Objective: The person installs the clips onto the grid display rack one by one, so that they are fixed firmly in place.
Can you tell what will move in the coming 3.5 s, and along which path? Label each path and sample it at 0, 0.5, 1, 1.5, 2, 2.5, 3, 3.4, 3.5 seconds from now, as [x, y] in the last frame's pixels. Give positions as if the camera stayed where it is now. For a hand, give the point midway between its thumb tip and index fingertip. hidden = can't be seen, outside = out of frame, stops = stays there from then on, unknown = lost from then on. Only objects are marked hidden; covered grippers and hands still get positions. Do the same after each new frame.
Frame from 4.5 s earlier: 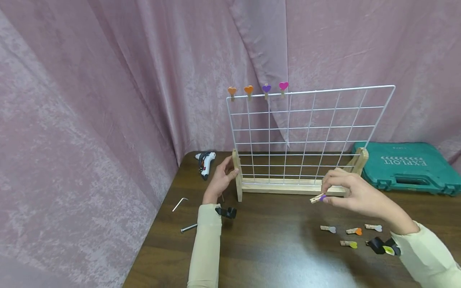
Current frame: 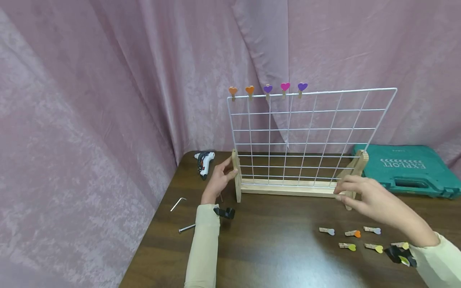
pale blue heart wooden clip: [327, 231] [327, 231] [328, 231] [328, 232] [327, 233] [321, 216] [324, 208] [327, 179] [330, 166]
right hand: [333, 197] [325, 231] [328, 234] [332, 232] [331, 232] [322, 218] [319, 204] [324, 176] [327, 164]

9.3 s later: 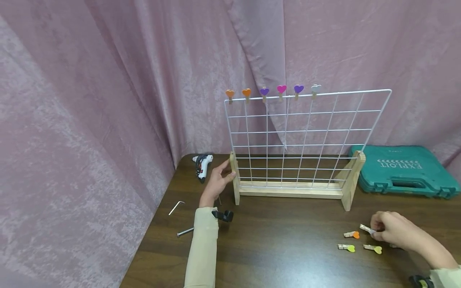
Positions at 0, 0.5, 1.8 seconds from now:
pale blue heart wooden clip: [368, 230] [369, 219] [345, 110]
right hand: [369, 232] [365, 218] [343, 108]

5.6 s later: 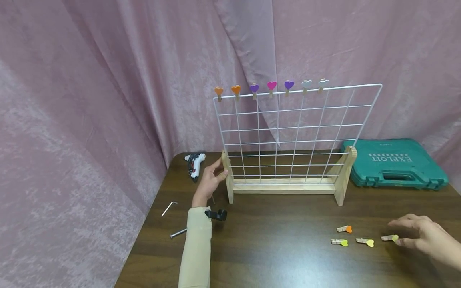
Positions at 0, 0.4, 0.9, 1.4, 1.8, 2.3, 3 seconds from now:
yellow heart wooden clip: [390, 238] [390, 238] [391, 243] [387, 237] [385, 213] [387, 175] [371, 99]
right hand: [388, 233] [389, 241] [388, 245] [386, 239] [385, 213] [383, 171] [369, 96]

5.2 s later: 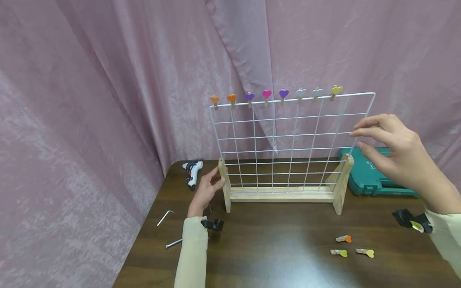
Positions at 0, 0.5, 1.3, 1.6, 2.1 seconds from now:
right hand: [352, 142] [351, 183] [364, 256] [368, 259] [365, 249]

